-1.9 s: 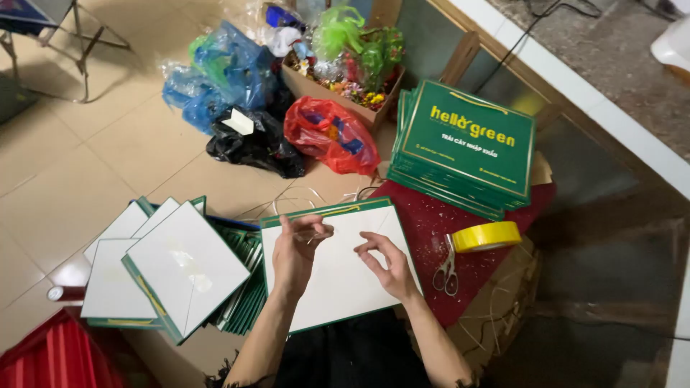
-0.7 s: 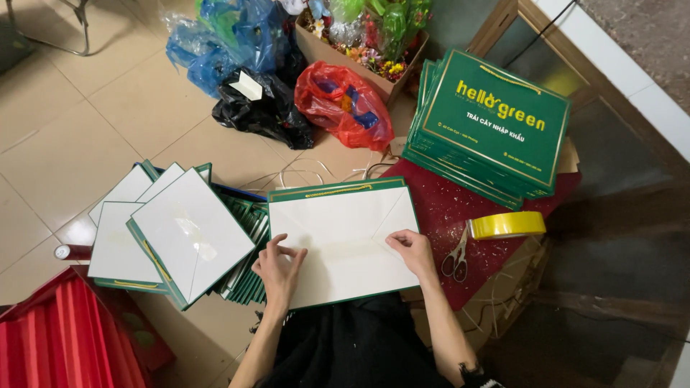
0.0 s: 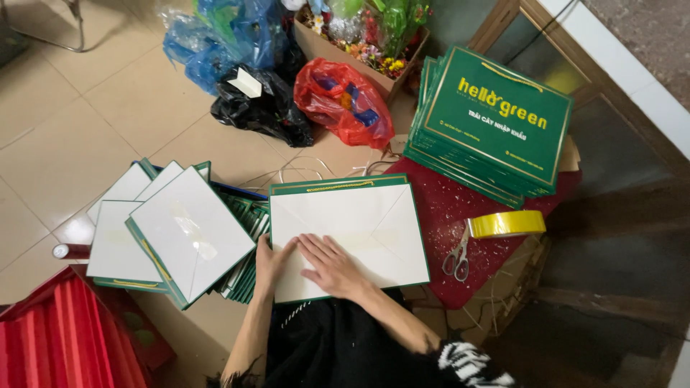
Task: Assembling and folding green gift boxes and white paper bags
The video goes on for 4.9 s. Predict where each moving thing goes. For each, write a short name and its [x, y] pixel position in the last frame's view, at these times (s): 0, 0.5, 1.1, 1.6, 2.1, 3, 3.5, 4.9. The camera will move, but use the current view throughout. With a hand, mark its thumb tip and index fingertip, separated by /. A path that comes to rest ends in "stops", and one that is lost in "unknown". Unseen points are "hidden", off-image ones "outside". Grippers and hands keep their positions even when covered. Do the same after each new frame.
green and white folded gift box: [347, 238] [350, 241] [365, 250] [159, 242] [183, 255] [193, 252] stops
green and white folded gift box: hidden hidden hidden [344, 242] [366, 246] stops
metal scissors: [458, 257] [458, 257] [458, 257] [458, 257] [466, 249] [510, 276] [500, 254] [461, 259]
clear tape strip: [350, 244] [351, 244] [365, 264] [167, 235] [182, 246] [194, 253] stops
clear tape strip: hidden hidden hidden hidden hidden hidden [450, 234] [395, 240]
left hand: [300, 240]/[277, 236] [305, 243]/[277, 225] [284, 260]/[276, 250] [187, 277]/[189, 275] [234, 254]/[215, 253] [462, 235]/[454, 238] [385, 241]/[373, 253] [373, 238]/[375, 238]
right hand: [300, 270]/[296, 242] [395, 224]/[425, 211] [469, 235]/[472, 222] [400, 236]/[414, 218] [459, 253]/[466, 251] [502, 285]/[510, 275] [494, 258]/[501, 249] [469, 282]/[472, 263]

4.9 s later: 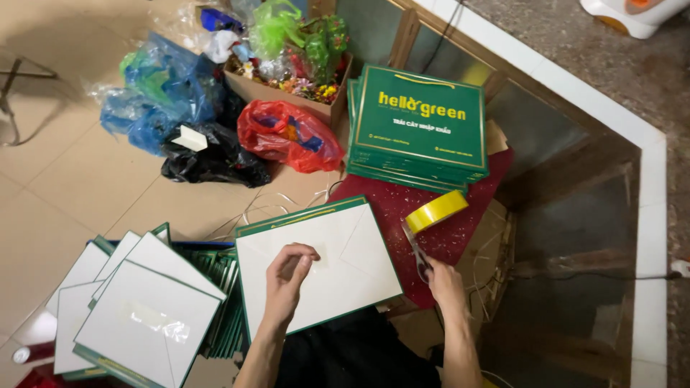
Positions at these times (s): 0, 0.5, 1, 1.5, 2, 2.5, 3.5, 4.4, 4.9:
green and white folded gift box: [318, 266] [318, 266] [318, 266] [308, 265] [310, 261] [267, 261] [137, 327] stops
clear tape strip: [321, 258] [320, 259] [314, 268] [311, 267] [312, 265] [277, 263] [150, 334] stops
left hand: [311, 260]/[315, 259] [322, 278]/[304, 240] [256, 274]/[273, 267] [279, 274]/[264, 270] [266, 270]/[241, 272] [213, 294]/[209, 295] [239, 279]/[235, 273] [306, 259]/[305, 250] [306, 262]/[306, 253]
right hand: [429, 274]/[428, 255] [339, 270]/[337, 252] [360, 260]/[356, 257] [351, 258]/[353, 255] [311, 280]/[306, 261] [367, 248]/[367, 233] [357, 154]/[351, 135] [361, 146]/[351, 143] [352, 155]/[353, 121]

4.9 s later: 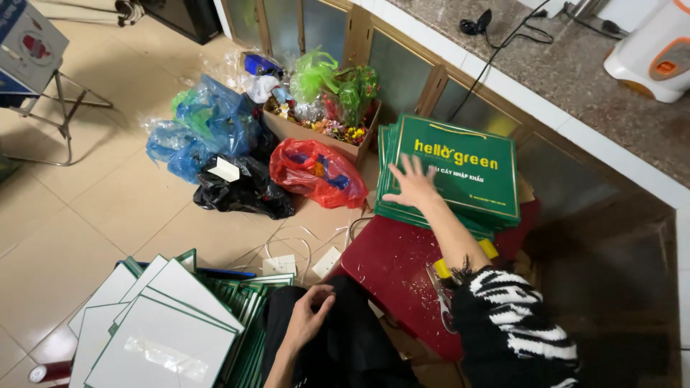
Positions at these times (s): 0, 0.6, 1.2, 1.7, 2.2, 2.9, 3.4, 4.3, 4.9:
green and white folded gift box: [456, 167] [457, 167] [457, 161] [481, 148] [359, 230] [337, 319] stops
metal scissors: [442, 302] [442, 302] [442, 302] [442, 302] [442, 302] [442, 297] [431, 314] [466, 289] [473, 285]
left hand: [333, 299]/[332, 290] [377, 228]/[372, 219] [396, 177]/[385, 173] [391, 188]/[385, 168] [254, 234]/[249, 235] [308, 279]/[297, 260] [424, 286]/[432, 268] [433, 274]/[431, 272] [367, 282]/[368, 278]
right hand: [384, 197]/[387, 164] [471, 197]/[485, 189] [499, 204]/[519, 204] [548, 198]/[557, 191] [487, 246]/[471, 214] [445, 313]/[450, 302] [436, 333]/[437, 311] [464, 298]/[466, 282] [470, 296]/[472, 282]

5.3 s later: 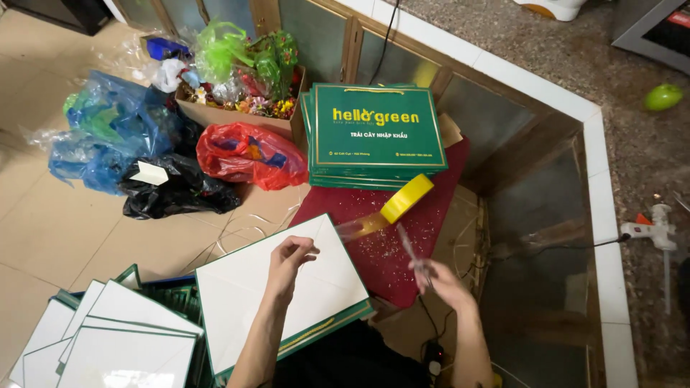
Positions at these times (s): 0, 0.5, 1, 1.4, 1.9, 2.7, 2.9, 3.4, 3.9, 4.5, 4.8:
green and white folded gift box: [282, 296] [282, 296] [282, 296] [282, 296] [282, 296] [286, 284] [286, 283] [115, 311] [134, 370] [147, 339] [144, 340]
metal scissors: [414, 257] [383, 249] [388, 255] stops
clear tape strip: [347, 232] [343, 238] [292, 250] [283, 266] [268, 279] [272, 283] [260, 285] [108, 310] [146, 358] [156, 348] [150, 349]
left hand: [310, 243]/[312, 244] [313, 248]/[315, 248] [286, 248]/[284, 256] [278, 249]/[283, 253] [239, 281]/[229, 271] [242, 288]/[216, 293] [235, 290]/[221, 295] [142, 376]/[135, 371] [213, 382]/[204, 381] [193, 346]/[177, 360] [191, 340]/[180, 346]
right hand: [418, 271]/[409, 265] [386, 250]/[374, 254] [394, 271]/[397, 251] [302, 309]/[312, 244] [314, 273]/[312, 263] [252, 317]/[244, 293] [272, 293]/[270, 265] [316, 245]/[316, 226] [323, 212]/[322, 199] [328, 168]/[313, 156] [331, 149]/[312, 143]

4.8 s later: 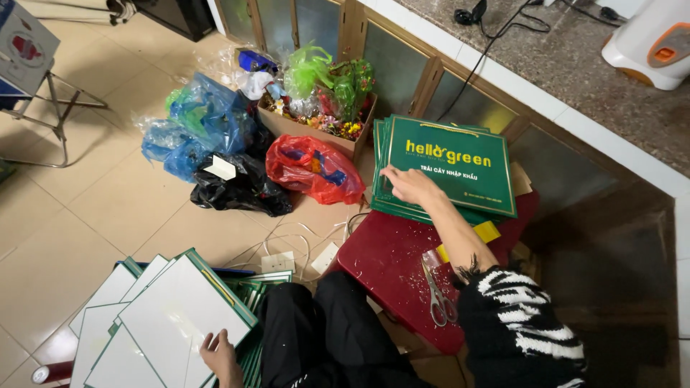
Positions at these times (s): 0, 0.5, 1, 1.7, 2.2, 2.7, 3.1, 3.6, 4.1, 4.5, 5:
green and white folded gift box: [448, 165] [443, 124] [323, 329] [320, 295] stops
yellow tape roll: [477, 236] [477, 236] [477, 236] [477, 236] [475, 248] [503, 255] [499, 250] [477, 252] stops
metal scissors: [437, 296] [437, 296] [437, 296] [437, 308] [486, 290] [491, 280] [494, 280] [480, 329] [450, 304] [439, 294] [439, 294]
clear tape strip: hidden hidden hidden hidden hidden [429, 281] [426, 270] [418, 277] [404, 277] [363, 283] [326, 286]
left hand: [223, 330]/[211, 333] [270, 281]/[253, 266] [218, 311]/[234, 300] [433, 260]/[416, 239] [433, 261]/[429, 267] [381, 290]/[374, 296] [379, 275]/[374, 275] [384, 278]/[379, 279] [358, 282]/[355, 276] [346, 267]/[349, 263] [302, 282]/[291, 268]
right hand: [402, 183]/[385, 172] [508, 199]/[534, 192] [408, 328]/[416, 318] [438, 336]/[444, 308] [481, 303]/[486, 292] [484, 284]/[488, 276] [486, 279]/[494, 273] [483, 328]/[466, 332] [440, 309]/[444, 303] [410, 300]/[419, 275] [360, 293]/[356, 284]

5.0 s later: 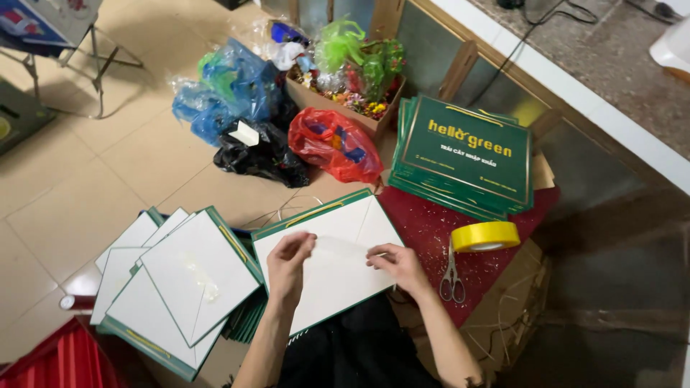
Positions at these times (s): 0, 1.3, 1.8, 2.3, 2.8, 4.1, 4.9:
green and white folded gift box: [329, 261] [333, 254] [258, 242] [188, 301] [193, 282] stops
green and white folded gift box: [468, 150] [468, 150] [468, 150] [468, 150] [470, 152] [328, 277] [336, 284]
clear tape strip: [340, 248] [323, 260] [260, 246] [193, 293] stops
left hand: [317, 243]/[307, 229] [286, 268]/[271, 270] [229, 289]/[221, 290] [238, 324]/[243, 322] [272, 267]/[270, 268] [292, 281]/[245, 254] [407, 243]/[400, 224]
right hand: [370, 262]/[368, 254] [327, 262]/[324, 246] [401, 239]/[407, 223] [399, 226]/[401, 212] [407, 172]/[398, 154] [443, 293]/[459, 279] [450, 301]/[455, 282]

